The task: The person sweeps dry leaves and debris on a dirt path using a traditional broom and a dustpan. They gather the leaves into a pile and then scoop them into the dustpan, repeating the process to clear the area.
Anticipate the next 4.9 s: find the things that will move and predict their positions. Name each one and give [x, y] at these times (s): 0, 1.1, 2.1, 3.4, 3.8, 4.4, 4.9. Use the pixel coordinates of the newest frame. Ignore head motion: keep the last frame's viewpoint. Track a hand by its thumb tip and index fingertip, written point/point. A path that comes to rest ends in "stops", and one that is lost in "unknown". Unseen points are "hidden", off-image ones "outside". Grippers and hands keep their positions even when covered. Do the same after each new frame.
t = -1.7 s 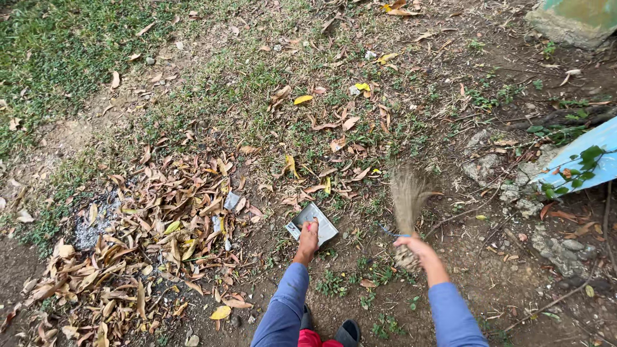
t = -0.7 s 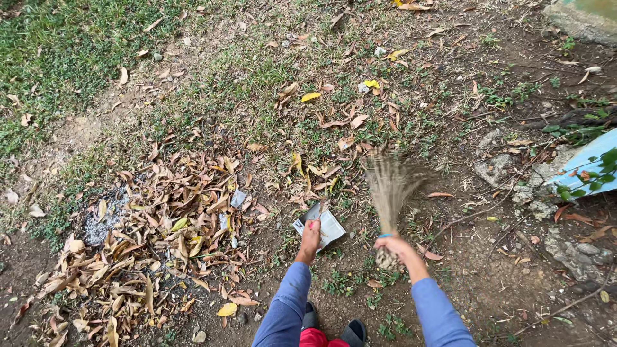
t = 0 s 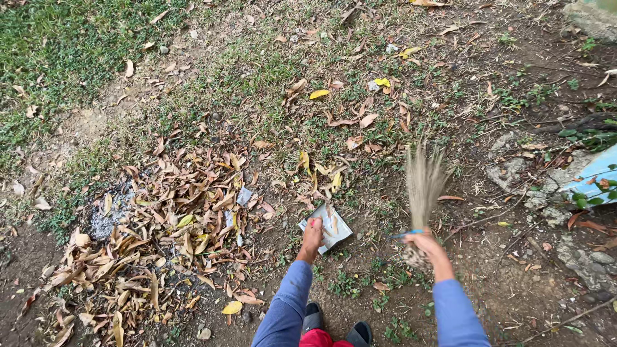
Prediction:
stick broom with blue tie: [420, 208] [351, 238] [334, 261] [443, 186] [476, 157] [466, 170] [478, 137]
metal dustpan with pink-tipped handle: [327, 227] [305, 222] [273, 222] [314, 192] [351, 144] [355, 138] [358, 138]
left hand: [321, 215]/[322, 220] [286, 203]/[290, 209] [273, 190]/[275, 199] [298, 164]/[300, 169] [347, 135]/[346, 140] [370, 120]/[366, 127] [369, 119]/[364, 125]
right hand: [398, 235]/[406, 223] [360, 283]/[363, 252] [354, 307]/[353, 268] [449, 241]/[451, 220] [457, 188]/[463, 186] [512, 215]/[508, 192] [475, 167]/[486, 141]

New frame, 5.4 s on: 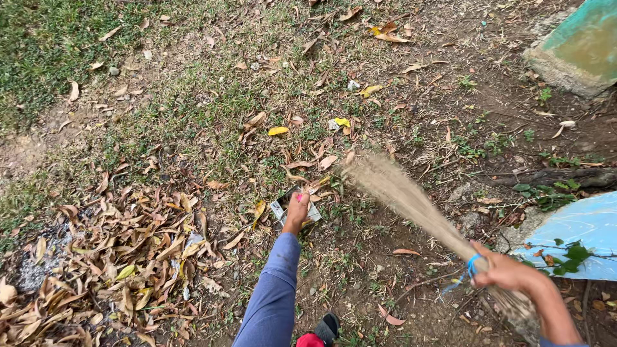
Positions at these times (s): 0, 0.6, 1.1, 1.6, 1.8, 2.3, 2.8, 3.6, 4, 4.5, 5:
stick broom with blue tie: [439, 227] [367, 238] [411, 221] [345, 258] [371, 253] [326, 258] [336, 245] [327, 239] [316, 216] [319, 242] [281, 249]
metal dustpan with pink-tipped handle: [295, 209] [294, 212] [292, 214] [280, 228] [279, 226] [246, 217] [234, 216] [233, 211] [234, 212] [233, 217] [229, 219]
left hand: [308, 193]/[306, 196] [303, 200]/[300, 203] [302, 204]/[301, 207] [282, 204]/[283, 206] [260, 200]/[265, 204] [256, 192]/[256, 198] [250, 190]/[251, 194] [241, 189]/[243, 192] [242, 191]/[244, 197] stops
right hand: [475, 281]/[471, 237] [389, 282]/[383, 263] [428, 277]/[439, 241] [377, 308]/[369, 268] [408, 310]/[403, 264] [328, 304]/[339, 269] [348, 302]/[362, 259] [359, 278]/[358, 241] [308, 252]/[321, 226] [338, 284]/[341, 245] [291, 293]/[302, 263]

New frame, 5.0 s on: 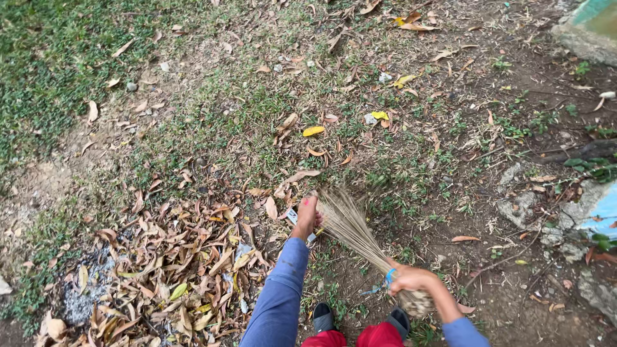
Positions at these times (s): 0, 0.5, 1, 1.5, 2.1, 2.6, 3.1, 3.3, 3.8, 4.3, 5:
stick broom with blue tie: [366, 247] [464, 177] [513, 128] [443, 137] [454, 121] [464, 115] [443, 138] [486, 116] [533, 70] [551, 55] [508, 60]
metal dustpan with pink-tipped handle: [307, 222] [343, 191] [392, 137] [392, 132] [387, 125] [387, 123] [382, 126] [391, 121] [411, 109] [433, 86] [428, 86]
left hand: [316, 194]/[315, 199] [331, 149]/[335, 158] [377, 127]/[373, 133] [390, 121]/[385, 129] [386, 109]/[382, 116] [384, 102]/[380, 110] [385, 102]/[381, 109] [385, 98]/[383, 105] [395, 87]/[392, 91] [422, 79]/[419, 82] [426, 81]/[425, 84]
right hand: [391, 290]/[388, 258] [473, 232]/[473, 215] [493, 169]/[518, 160] [459, 170]/[451, 161] [448, 151]/[448, 143] [486, 150]/[491, 132] [480, 164]/[468, 154] [526, 145]/[518, 135] [519, 97]/[518, 96] [600, 81]/[575, 74] [544, 77]/[516, 72]

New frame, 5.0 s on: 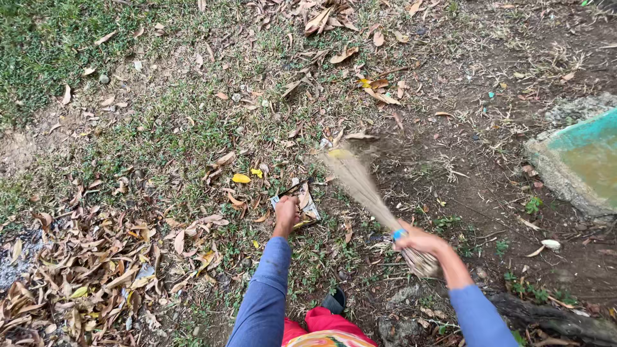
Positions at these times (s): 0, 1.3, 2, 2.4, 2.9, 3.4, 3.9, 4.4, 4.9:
stick broom with blue tie: [379, 210] [416, 190] [364, 215] [324, 220] [288, 248] [249, 263] [261, 255] [212, 294] [241, 257]
metal dustpan with pink-tipped handle: [298, 205] [291, 207] [275, 220] [231, 242] [178, 277] [176, 290] [168, 300] [148, 326] [147, 344]
left hand: [297, 199]/[295, 202] [291, 204]/[289, 209] [254, 227]/[255, 229] [210, 248]/[209, 249] [171, 275]/[167, 280] [161, 292]/[161, 296] [148, 302]/[147, 308] [138, 335]/[138, 337] outside
right hand: [395, 250]/[388, 223] [422, 236]/[432, 203] [384, 259]/[387, 230] [311, 248]/[314, 243] [309, 284]/[309, 257] [246, 291]/[254, 281] [262, 300]/[270, 273] [235, 308]/[239, 306] [236, 286]/[242, 278]

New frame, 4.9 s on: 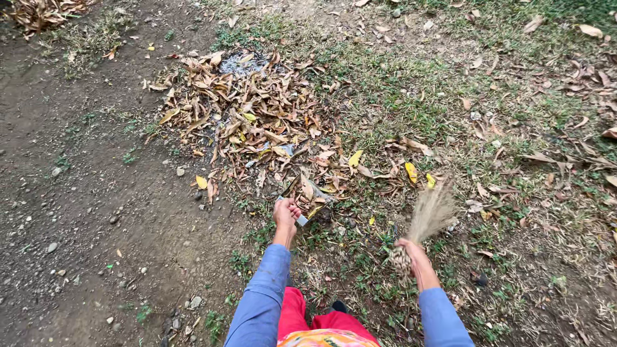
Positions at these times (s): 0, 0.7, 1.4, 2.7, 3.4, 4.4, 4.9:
stick broom with blue tie: [418, 229] [366, 216] [318, 200] [283, 170] [263, 154] [290, 110] [256, 120]
metal dustpan with pink-tipped handle: [306, 200] [285, 186] [245, 178] [217, 178] [185, 160] [173, 131] [177, 111]
left hand: [290, 197]/[288, 200] [263, 179]/[266, 187] [233, 176]/[234, 182] [189, 185]/[195, 192] [163, 170]/[170, 174] [164, 123]/[164, 127] [184, 109]/[183, 112]
right hand: [393, 241]/[396, 241] [338, 233]/[352, 229] [292, 216]/[302, 213] [277, 183]/[279, 184] [248, 162]/[248, 165] [278, 134]/[286, 131] [248, 136]/[251, 141]

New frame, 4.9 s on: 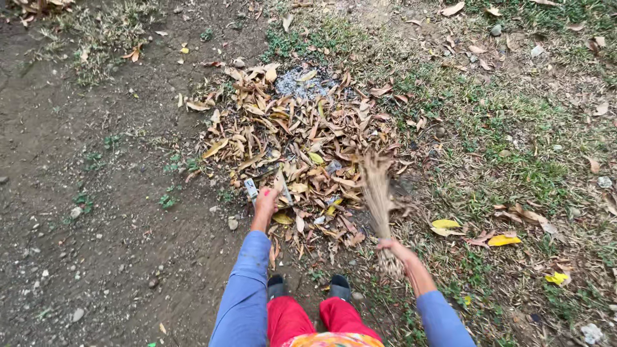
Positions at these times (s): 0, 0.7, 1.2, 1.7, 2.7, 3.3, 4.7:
stick broom with blue tie: [381, 214] [399, 215] [333, 205] [316, 217] [329, 226] [304, 230] [234, 179]
metal dustpan with pink-tipped handle: [268, 191] [260, 175] [264, 172] [266, 176] [272, 180] [284, 187] [192, 141]
heap of dry leaves: [316, 170] [316, 170] [299, 164] [296, 163] [292, 173] [289, 176] [185, 113]
left hand: [278, 188]/[276, 192] [266, 160]/[272, 171] [273, 165]/[277, 169] [279, 174]/[281, 173] [283, 180]/[286, 179] [295, 193]/[293, 191] [192, 159]/[189, 160]
right hand: [372, 240]/[372, 243] [382, 244]/[390, 234] [320, 233]/[333, 218] [315, 260]/[330, 236] [315, 260]/[326, 254] [311, 287]/[326, 255] [267, 234]/[270, 191]

